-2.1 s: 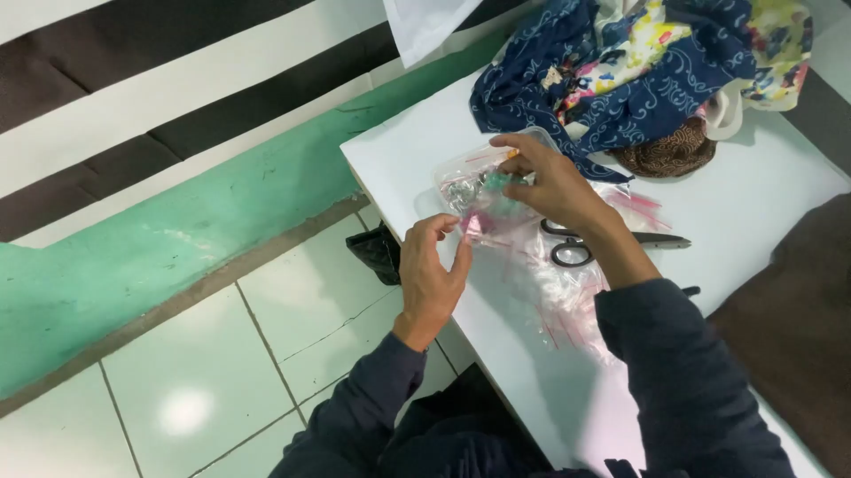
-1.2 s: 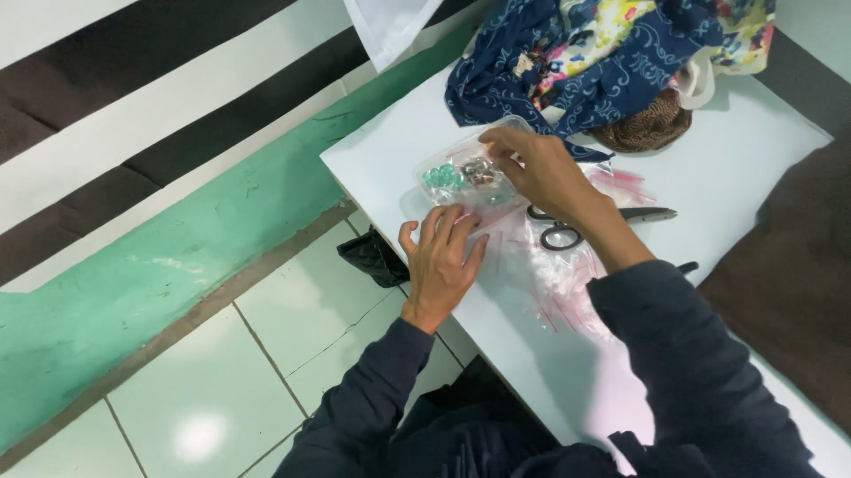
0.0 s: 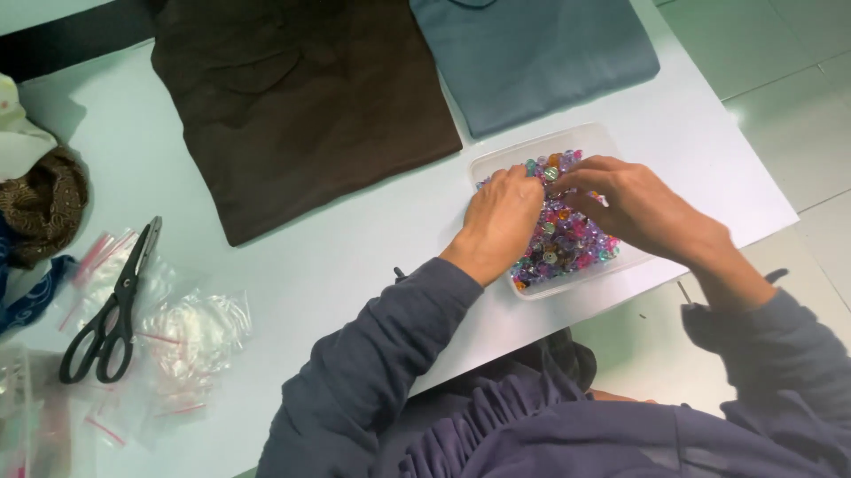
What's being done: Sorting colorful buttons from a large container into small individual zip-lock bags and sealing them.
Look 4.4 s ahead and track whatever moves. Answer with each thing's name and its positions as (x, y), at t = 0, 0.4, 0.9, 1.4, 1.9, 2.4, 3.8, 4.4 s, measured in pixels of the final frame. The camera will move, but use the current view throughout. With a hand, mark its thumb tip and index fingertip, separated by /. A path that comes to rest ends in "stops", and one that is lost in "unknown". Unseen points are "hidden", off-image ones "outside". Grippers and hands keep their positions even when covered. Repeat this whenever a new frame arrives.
left hand: (507, 211)/(523, 211) (519, 190)/(522, 193) (517, 214)/(510, 206) (429, 250)/(423, 241) (393, 250)/(391, 240) (425, 183)/(428, 173) (521, 219)/(518, 219) (488, 232)/(496, 223)
right hand: (567, 202)/(550, 191) (557, 189)/(550, 187) (531, 206)/(530, 195) (434, 247)/(419, 231) (418, 243)/(401, 229) (438, 183)/(434, 165) (544, 224)/(543, 222) (508, 228)/(511, 221)

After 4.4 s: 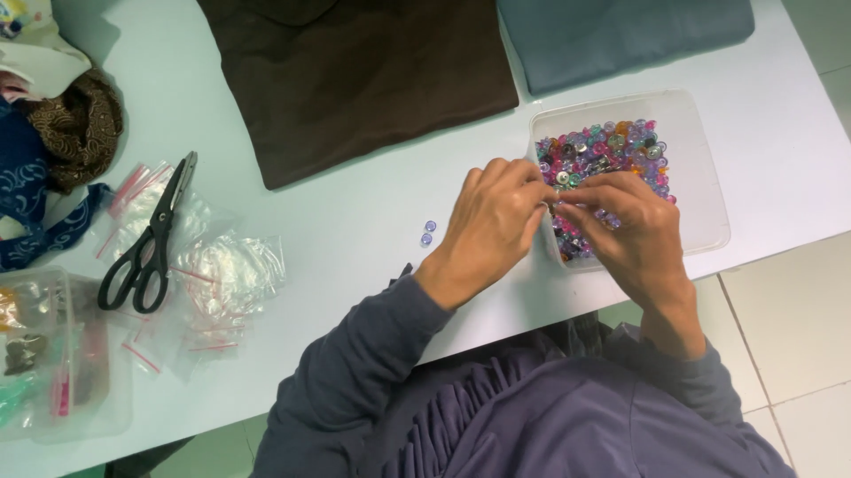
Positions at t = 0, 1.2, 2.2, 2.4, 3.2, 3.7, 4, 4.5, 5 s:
left hand: (537, 209)/(548, 199) (563, 215)/(562, 221) (416, 255)/(423, 241) (418, 244)/(422, 230) (570, 235)/(556, 243) (485, 243)/(491, 236) (415, 252)/(417, 239) (476, 211)/(485, 201) (553, 182)/(541, 184)
right hand: (560, 206)/(564, 199) (570, 235)/(580, 225) (440, 246)/(435, 237) (441, 233)/(438, 226) (589, 239)/(601, 252) (498, 241)/(505, 224) (434, 244)/(431, 237) (523, 202)/(519, 192) (561, 193)/(561, 188)

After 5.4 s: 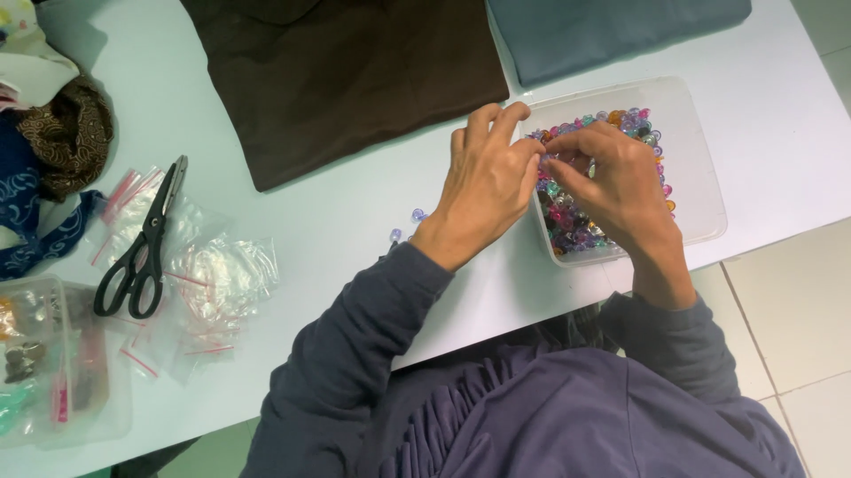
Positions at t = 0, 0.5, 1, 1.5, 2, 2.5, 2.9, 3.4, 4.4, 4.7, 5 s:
left hand: (529, 158)/(534, 155) (411, 240)/(411, 231) (515, 184)/(523, 178) (545, 156)/(551, 158) (511, 185)/(503, 174) (404, 234)/(402, 224) (498, 204)/(498, 195) (590, 201)/(592, 211) (445, 241)/(452, 232) (392, 250)/(400, 235) (462, 225)/(467, 208)
right hand: (549, 159)/(553, 154) (427, 228)/(416, 218) (546, 174)/(536, 164) (590, 163)/(585, 161) (525, 181)/(522, 169) (420, 227)/(401, 204) (516, 229)/(506, 217) (629, 217)/(630, 225) (467, 239)/(458, 225) (422, 238)/(407, 221) (492, 232)/(486, 212)

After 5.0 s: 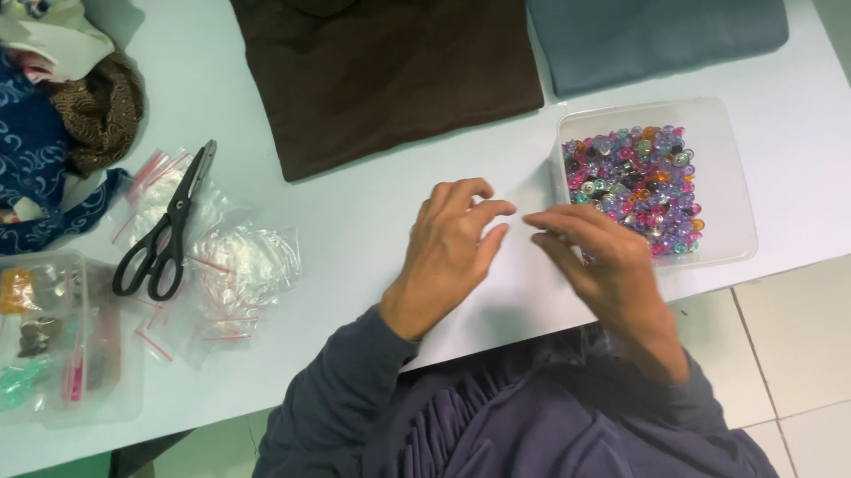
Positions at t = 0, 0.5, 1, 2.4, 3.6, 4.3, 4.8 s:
bunch of purple buttons: (437, 228) (437, 228) (437, 228) (437, 228) (437, 228) (438, 234) (460, 231)
left hand: (503, 230)/(509, 213) (635, 216)/(635, 221) (622, 212)/(624, 225) (474, 231)/(478, 212) (609, 199)/(619, 197) (441, 267)/(417, 217) (453, 251)/(449, 220)
right hand: (534, 238)/(530, 218) (664, 225)/(665, 237) (647, 220)/(654, 229) (510, 232)/(491, 228) (639, 192)/(642, 181) (455, 251)/(450, 226) (467, 245)/(459, 217)

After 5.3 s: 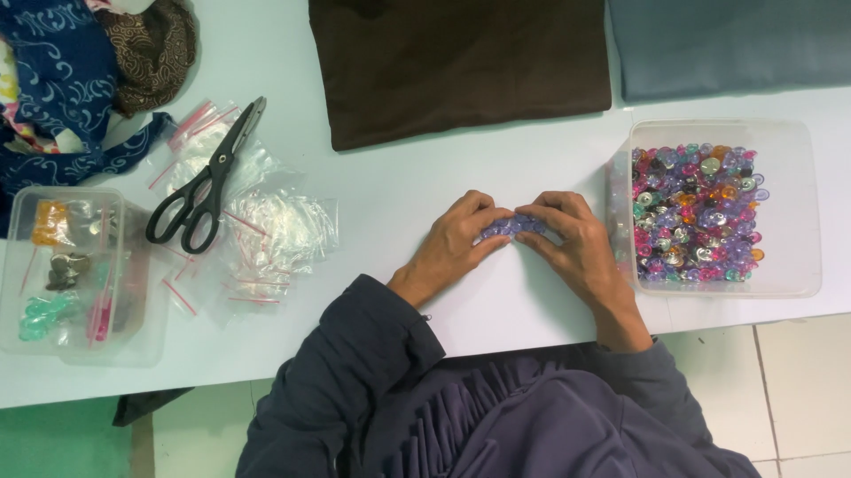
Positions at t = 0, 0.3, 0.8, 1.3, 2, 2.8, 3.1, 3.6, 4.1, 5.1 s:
bunch of purple buttons: (512, 227) (511, 227) (510, 228) (503, 228) (507, 228) (507, 226) (500, 227) (500, 225) (504, 228) (495, 228)
left hand: (506, 240)/(507, 213) (509, 246)/(507, 212) (502, 243)/(503, 218) (501, 242)/(495, 218) (500, 248)/(500, 220) (491, 250)/(491, 212) (480, 247)/(484, 217) (482, 248)/(484, 209) (489, 247)/(494, 216) (326, 268)/(298, 248)
right hand: (521, 235)/(522, 210) (518, 238)/(521, 206) (519, 241)/(518, 214) (511, 239)/(509, 220) (507, 247)/(508, 225) (515, 249)/(510, 217) (511, 250)/(507, 218) (504, 249)/(503, 216) (503, 256)/(500, 223) (574, 210)/(581, 187)

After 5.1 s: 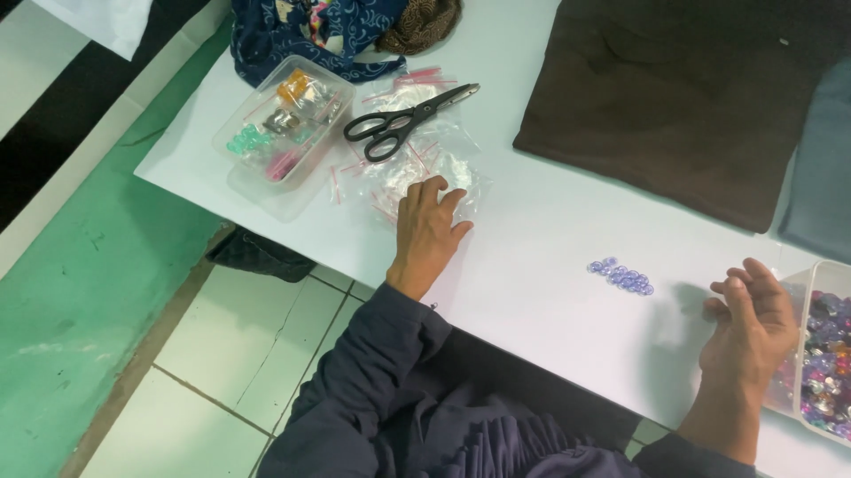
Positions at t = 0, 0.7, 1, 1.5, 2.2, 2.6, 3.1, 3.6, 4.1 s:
empty clear zip-lock bag: (459, 179) (478, 180) (500, 181) (509, 189) (629, 230) (682, 232) (666, 233) (699, 264) (701, 272)
left hand: (467, 224)/(460, 194) (487, 199)/(481, 201) (486, 211)/(491, 204) (497, 199)/(512, 187) (612, 241)/(611, 235) (673, 228)/(658, 242) (697, 237)/(661, 233) (711, 284)/(696, 282) (698, 283)/(695, 250)
right hand: (733, 279)/(747, 263) (571, 260)/(565, 245) (580, 262)/(571, 247) (527, 211)/(520, 186) (646, 234)/(637, 228) (710, 275)/(732, 267) (667, 264)/(673, 266) (665, 296)/(679, 300) (707, 281)/(719, 294)

